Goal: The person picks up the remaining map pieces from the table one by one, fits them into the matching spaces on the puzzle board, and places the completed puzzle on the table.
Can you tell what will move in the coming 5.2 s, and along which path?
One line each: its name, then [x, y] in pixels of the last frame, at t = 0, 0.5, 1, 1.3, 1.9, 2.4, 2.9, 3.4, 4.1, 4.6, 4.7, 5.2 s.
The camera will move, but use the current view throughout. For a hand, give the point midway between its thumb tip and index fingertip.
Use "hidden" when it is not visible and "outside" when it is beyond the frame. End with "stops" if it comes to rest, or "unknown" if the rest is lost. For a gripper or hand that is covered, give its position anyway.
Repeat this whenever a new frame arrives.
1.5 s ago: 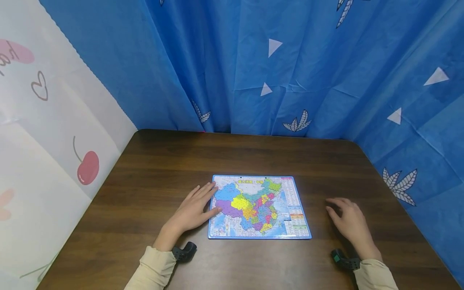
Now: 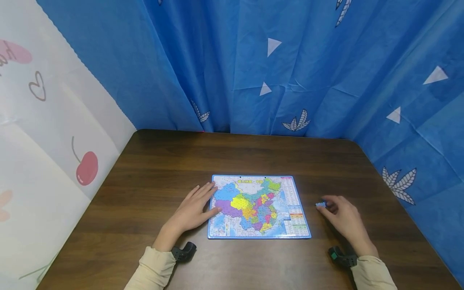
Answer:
small light blue map puzzle piece: [320, 205] [319, 206] [316, 204] [314, 201] [302, 193] [289, 191] [281, 191] [276, 190] [273, 190] [273, 190] [273, 190] hidden
right hand: [324, 206] [324, 208] [321, 209] [319, 205] [305, 197] [294, 196] [285, 195] [278, 194] [274, 194] stops

